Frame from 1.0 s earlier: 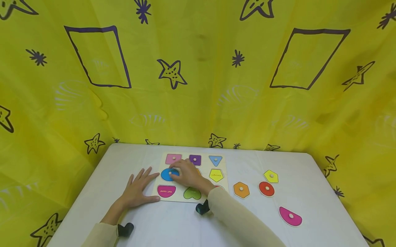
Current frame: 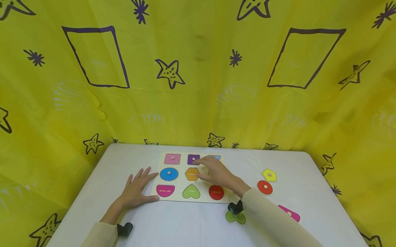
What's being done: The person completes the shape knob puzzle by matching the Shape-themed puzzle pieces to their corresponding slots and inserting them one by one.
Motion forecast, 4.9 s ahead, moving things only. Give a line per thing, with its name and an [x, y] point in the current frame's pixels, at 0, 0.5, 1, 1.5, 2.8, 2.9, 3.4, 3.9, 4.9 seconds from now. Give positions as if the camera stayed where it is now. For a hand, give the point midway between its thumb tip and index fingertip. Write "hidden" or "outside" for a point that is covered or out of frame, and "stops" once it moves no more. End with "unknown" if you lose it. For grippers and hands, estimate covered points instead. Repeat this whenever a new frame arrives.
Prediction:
orange hexagon puzzle piece: [240, 189] [240, 189] [240, 189] [240, 188] [240, 188] [240, 188] [237, 181] [227, 174] [201, 170]
right hand: [198, 171] [221, 172] [238, 182] [242, 189] [242, 190] [242, 190] [239, 182] [229, 174] [204, 171]

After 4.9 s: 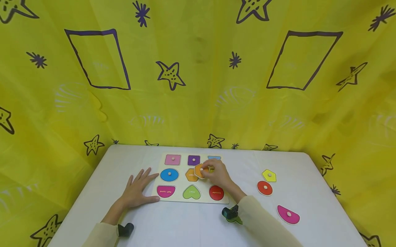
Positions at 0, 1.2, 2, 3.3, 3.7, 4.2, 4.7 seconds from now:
orange hexagon puzzle piece: [202, 171] [194, 174] stops
right hand: [204, 171] [195, 175] [196, 175] [227, 171] [247, 171] [268, 171] [273, 173]

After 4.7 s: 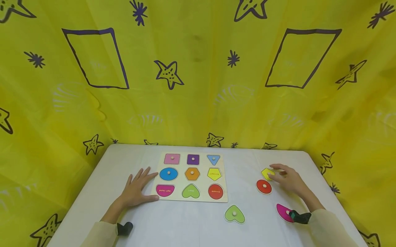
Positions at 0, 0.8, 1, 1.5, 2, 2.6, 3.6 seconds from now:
yellow pentagon puzzle piece: [268, 174] [268, 174] [268, 174] [268, 174] [266, 171] [252, 164] [223, 167]
right hand: [272, 172] [272, 175] [272, 176] [272, 176] [270, 172] [256, 163] [226, 167]

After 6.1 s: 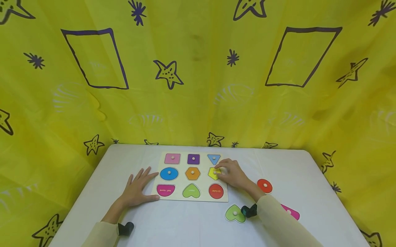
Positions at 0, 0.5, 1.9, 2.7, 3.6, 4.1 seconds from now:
magenta semicircle puzzle piece: [291, 213] [291, 213] [291, 213] [288, 214] [288, 214] [281, 201]
right hand: [219, 173] [236, 174] [287, 211] [290, 215] [290, 214] [284, 199]

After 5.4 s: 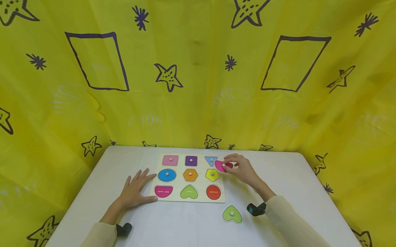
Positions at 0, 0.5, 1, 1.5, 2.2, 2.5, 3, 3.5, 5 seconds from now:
magenta semicircle puzzle piece: [223, 166] [201, 169] [181, 174] [167, 184] [164, 191] [164, 190] [164, 190] hidden [164, 191]
right hand: [226, 167] [203, 169] [182, 174] [168, 184] [165, 190] stops

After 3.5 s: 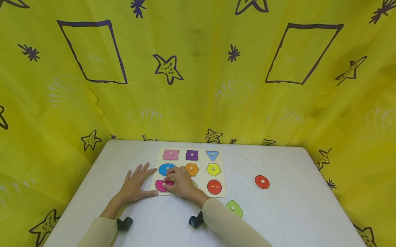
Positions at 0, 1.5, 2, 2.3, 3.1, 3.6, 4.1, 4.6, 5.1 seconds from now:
green heart puzzle piece: [235, 209] [235, 209] [235, 209] [235, 209] [233, 208] [233, 209] [233, 209] [232, 208] [222, 192]

